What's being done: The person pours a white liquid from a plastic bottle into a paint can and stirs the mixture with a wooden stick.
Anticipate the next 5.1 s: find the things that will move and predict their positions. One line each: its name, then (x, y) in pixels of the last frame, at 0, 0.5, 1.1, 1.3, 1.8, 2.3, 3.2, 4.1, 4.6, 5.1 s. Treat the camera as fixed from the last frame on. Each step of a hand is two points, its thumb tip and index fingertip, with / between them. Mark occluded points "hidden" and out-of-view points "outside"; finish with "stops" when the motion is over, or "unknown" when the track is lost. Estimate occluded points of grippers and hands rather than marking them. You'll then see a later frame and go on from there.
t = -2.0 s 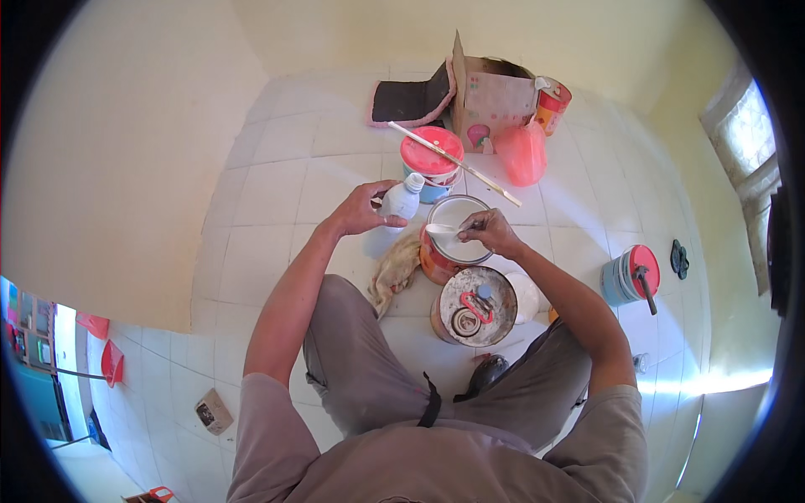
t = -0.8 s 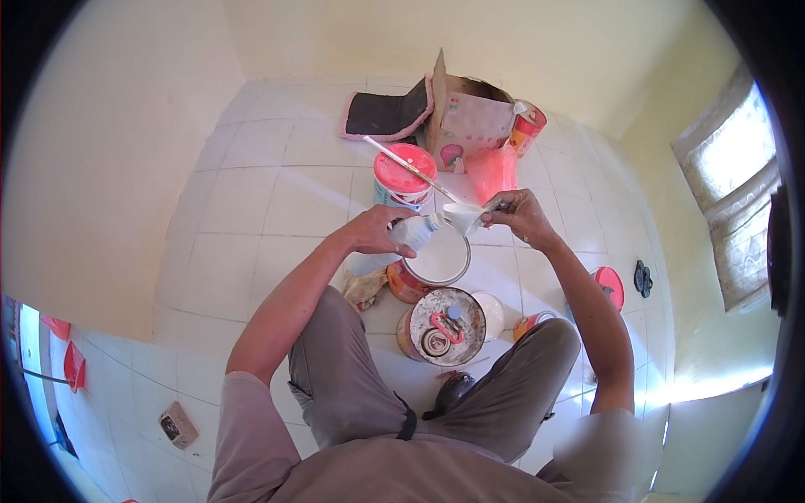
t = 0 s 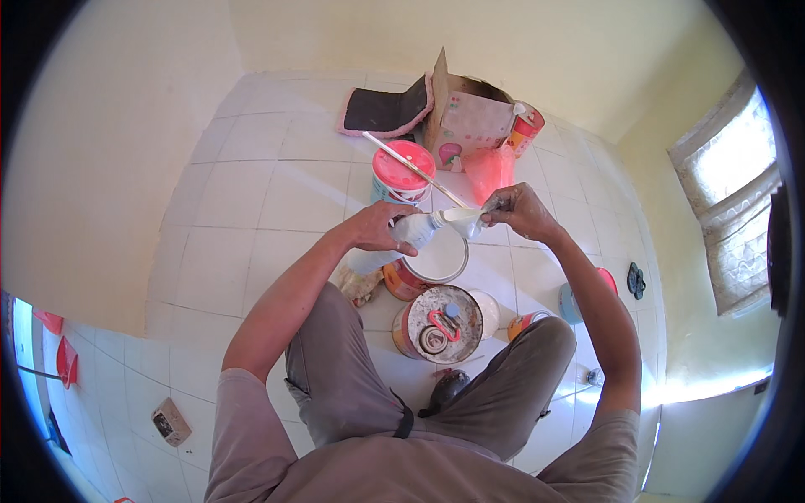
small paint-coated plastic scoop: (463, 220) (467, 219) (468, 217) (468, 216) (470, 213) (473, 208) (476, 200) stops

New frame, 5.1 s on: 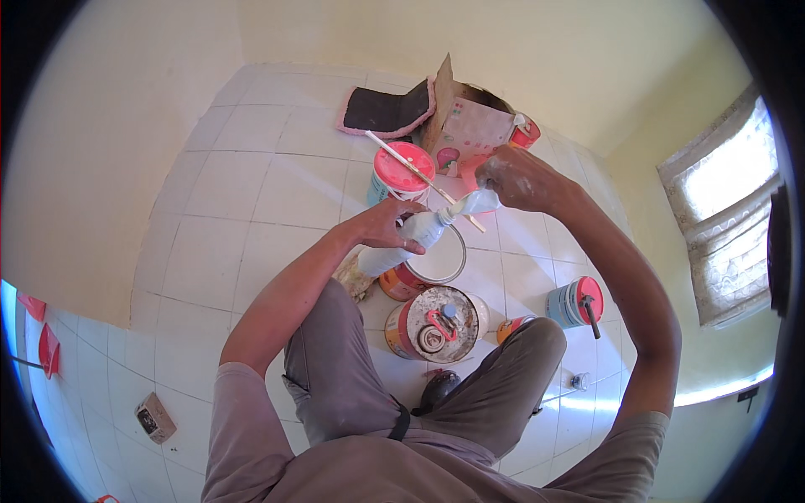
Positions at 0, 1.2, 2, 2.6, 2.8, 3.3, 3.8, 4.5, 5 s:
small paint-coated plastic scoop: (477, 202) (470, 205) (465, 208) (463, 210) (461, 210) (458, 211) stops
right hand: (496, 177)/(489, 178) (490, 187)/(482, 187) (475, 192)/(472, 191) (468, 191)/(472, 193) (465, 192)/(468, 192) (463, 196)/(469, 197) (459, 200)/(468, 200) (460, 197)/(462, 197) (456, 197)/(460, 198)

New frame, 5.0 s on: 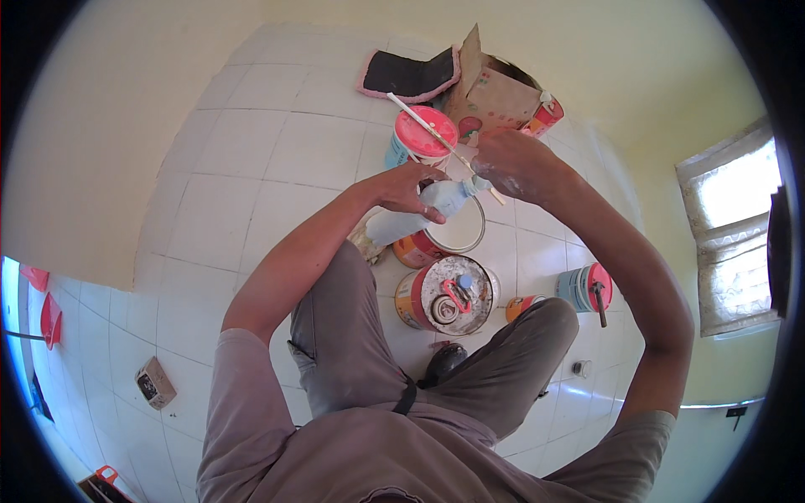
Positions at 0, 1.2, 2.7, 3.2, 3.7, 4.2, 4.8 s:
translucent plastic bottle: (419, 213) (417, 210) (405, 211) (396, 214) (394, 212) stops
small paint-coated plastic scoop: (479, 182) (477, 183) (479, 188) (470, 202) (442, 222) (433, 234) (435, 229)
left hand: (437, 221)/(448, 182) (436, 223)/(448, 183) (422, 226)/(429, 185) (411, 227)/(419, 193) (408, 224)/(412, 185) (401, 222)/(401, 179) (406, 223)/(410, 181)
right hand: (485, 166)/(489, 167) (482, 166)/(488, 168) (500, 174)/(494, 172) (491, 191)/(483, 190) (451, 212)/(447, 211) (432, 222)/(433, 223) (432, 233)/(430, 231)

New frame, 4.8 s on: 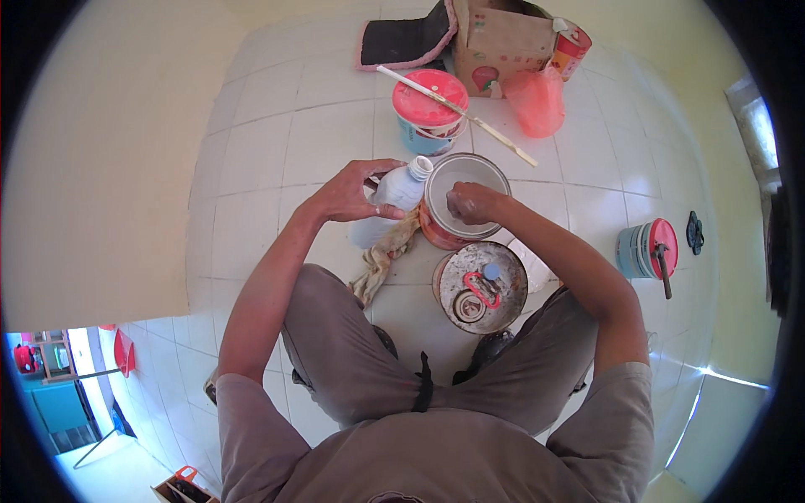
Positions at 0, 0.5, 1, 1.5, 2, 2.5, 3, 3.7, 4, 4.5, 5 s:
translucent plastic bottle: (389, 201) (408, 197) (402, 191) (396, 191) (396, 190) (399, 191) (398, 191) (390, 186) (387, 184) (404, 194) (412, 198)
small paint-coated plastic scoop: (460, 206) (459, 201) (453, 208) (447, 214) (451, 211) (454, 195) (464, 187) (452, 208) (450, 189) (488, 154) (495, 157)
left hand: (403, 217)/(407, 164) (423, 211)/(428, 162) (417, 207)/(419, 157) (412, 206)/(413, 156) (413, 205)/(413, 156) (413, 205)/(414, 156) (412, 202)/(413, 155) (406, 199)/(403, 148) (401, 194)/(398, 143) (421, 204)/(424, 154) (434, 208)/(440, 157)
right hand: (459, 210)/(458, 208) (469, 193)/(465, 192) (454, 197)/(458, 198) (455, 209)/(449, 207) (449, 212)/(444, 210) (461, 195)/(458, 189) (481, 179)/(480, 175) (469, 202)/(467, 197) (470, 186)/(467, 180) (513, 147)/(511, 141) (521, 147)/(517, 141)

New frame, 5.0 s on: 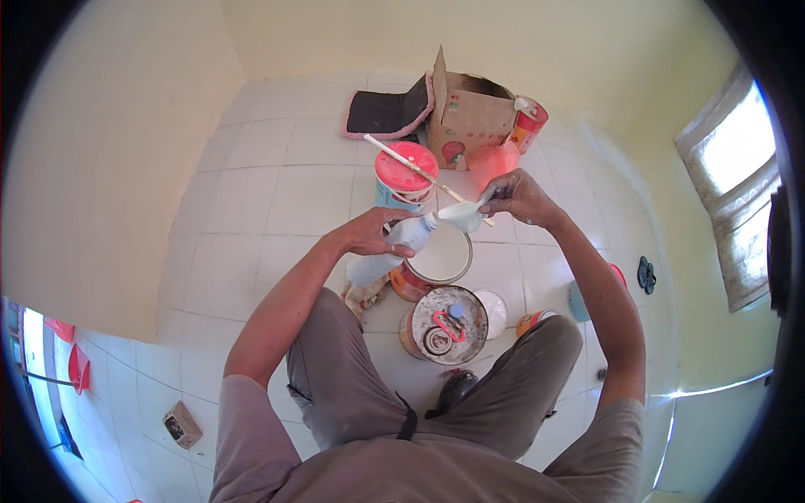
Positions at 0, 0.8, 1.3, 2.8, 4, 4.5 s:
small paint-coated plastic scoop: (462, 215) (462, 214) (465, 212) (471, 198) stops
right hand: (482, 207)/(480, 203) (480, 200)/(478, 197) (485, 195)/(485, 194) (483, 180)/(481, 171) (484, 165)/(482, 167) (490, 175)/(472, 168)

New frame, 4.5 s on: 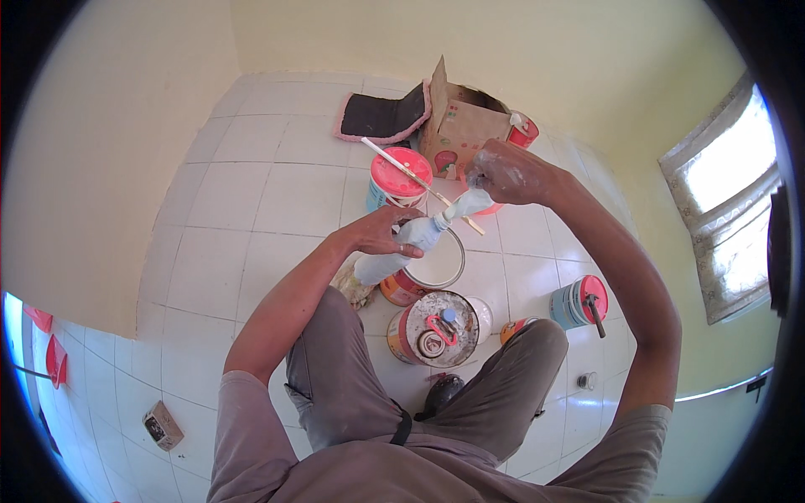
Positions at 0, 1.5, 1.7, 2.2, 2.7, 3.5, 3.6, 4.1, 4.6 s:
small paint-coated plastic scoop: (470, 202) (463, 206) (460, 206) (458, 208) (455, 210) stops
right hand: (492, 185)/(475, 178) (480, 188)/(473, 186) (476, 189)/(471, 186) (470, 191)/(467, 190) (463, 190)/(461, 189) (454, 195)/(459, 196) stops

